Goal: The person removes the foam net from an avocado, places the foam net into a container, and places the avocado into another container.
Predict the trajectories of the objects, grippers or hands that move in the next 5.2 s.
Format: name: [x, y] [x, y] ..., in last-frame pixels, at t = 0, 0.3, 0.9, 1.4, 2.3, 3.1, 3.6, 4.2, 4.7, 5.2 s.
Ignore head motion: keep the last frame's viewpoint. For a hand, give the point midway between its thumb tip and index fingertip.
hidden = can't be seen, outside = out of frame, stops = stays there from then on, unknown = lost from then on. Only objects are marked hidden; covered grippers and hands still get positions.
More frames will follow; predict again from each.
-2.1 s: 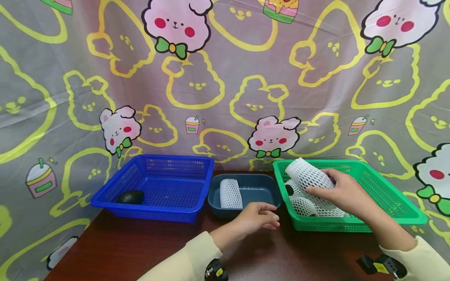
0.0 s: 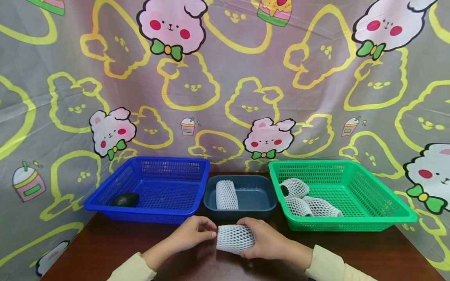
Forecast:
white foam net: [235, 238] [234, 238] [235, 238] [236, 238] [241, 239] [241, 238] [241, 238] [241, 237] stops
dark green avocado: [237, 238] [236, 238] [237, 238] [238, 238] [239, 238] [238, 238] [236, 237] [232, 236] [225, 233] [224, 233]
left hand: [216, 232] [216, 235] [219, 235] [224, 236] [230, 240] [233, 239] [229, 240] [227, 239] [224, 234] [224, 235]
right hand: [237, 240] [236, 239] [236, 238] [241, 237] [250, 240] [249, 241] [251, 241] [252, 239] [256, 236] [249, 238]

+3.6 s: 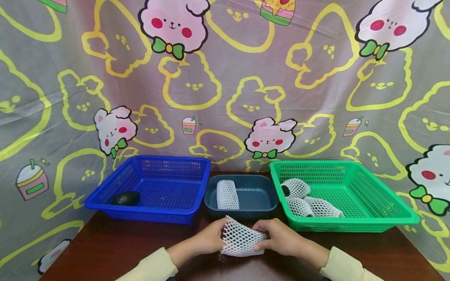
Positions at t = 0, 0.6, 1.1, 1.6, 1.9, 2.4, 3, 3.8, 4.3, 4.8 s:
white foam net: [242, 238] [242, 237] [246, 235] [245, 236] [244, 237] [250, 232] [256, 213] [245, 182] [242, 188] [242, 192]
dark green avocado: [237, 237] [233, 236] [225, 232] [225, 232] [223, 233] [218, 233] [213, 234] stops
left hand: [229, 239] [228, 239] [225, 234] [225, 234] [224, 235] [217, 234] [210, 234] stops
right hand: [252, 241] [253, 239] [257, 236] [250, 238] [249, 238] [256, 229] [263, 212] [252, 186] [248, 192] [250, 195]

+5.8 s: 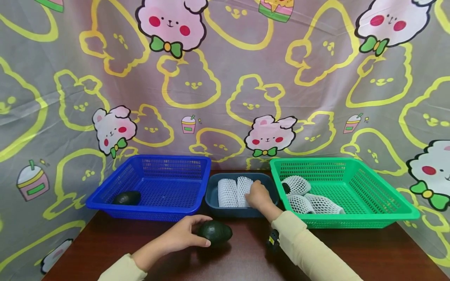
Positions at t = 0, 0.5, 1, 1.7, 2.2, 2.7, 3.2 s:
dark green avocado: [214, 232] [212, 229] [204, 216] [183, 190] [168, 182] [158, 183] [153, 191]
left hand: [211, 231] [208, 228] [200, 216] [180, 190] [165, 182] [155, 185] [152, 192]
right hand: [252, 188] [244, 186] [229, 189] [205, 202] [198, 202] stops

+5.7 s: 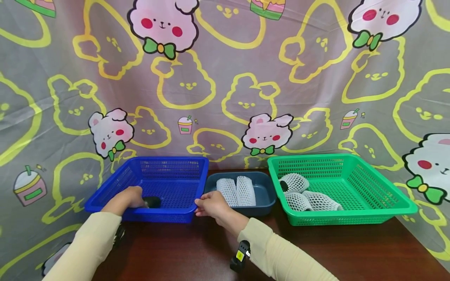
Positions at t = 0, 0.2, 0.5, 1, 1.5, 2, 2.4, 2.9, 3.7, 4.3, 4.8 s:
right hand: [194, 202] [195, 202] [198, 201] [209, 195] [232, 189] [266, 184] [288, 182] [309, 181] [318, 204] [319, 207] [319, 203]

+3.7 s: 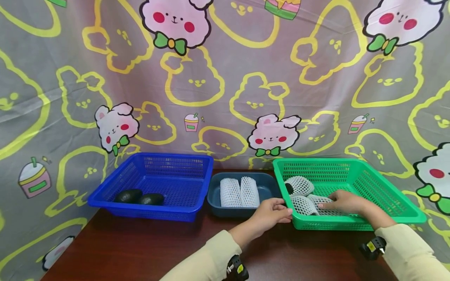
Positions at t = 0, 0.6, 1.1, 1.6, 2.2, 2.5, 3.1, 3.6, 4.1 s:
white foam net: [323, 205] [322, 205] [322, 205] [329, 197] [320, 180] [310, 178] [288, 190] [270, 201] [258, 218]
dark green avocado: [323, 205] [322, 205] [322, 205] [329, 197] [322, 179] [312, 178] [290, 190] [273, 202] [260, 217]
left hand: [290, 208] [291, 209] [291, 209] [292, 209] [291, 209] [287, 212] [264, 209] [242, 206] [232, 213]
right hand: [324, 208] [326, 211] [326, 207] [333, 201] [322, 184] [313, 181] [289, 191] [272, 204] [260, 218]

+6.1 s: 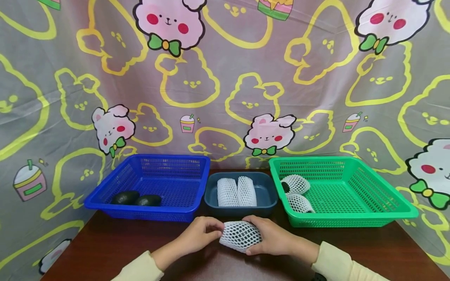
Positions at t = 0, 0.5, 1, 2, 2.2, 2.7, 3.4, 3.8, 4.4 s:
dark green avocado: [243, 236] [243, 236] [243, 235] [242, 235] [242, 235] [239, 235] [228, 232] stops
left hand: [224, 233] [228, 233] [229, 234] [237, 236] [233, 235] [232, 237] [230, 234] stops
right hand: [243, 236] [244, 235] [251, 235] [252, 237] [252, 238] [254, 239] [258, 234] [257, 234] [248, 236]

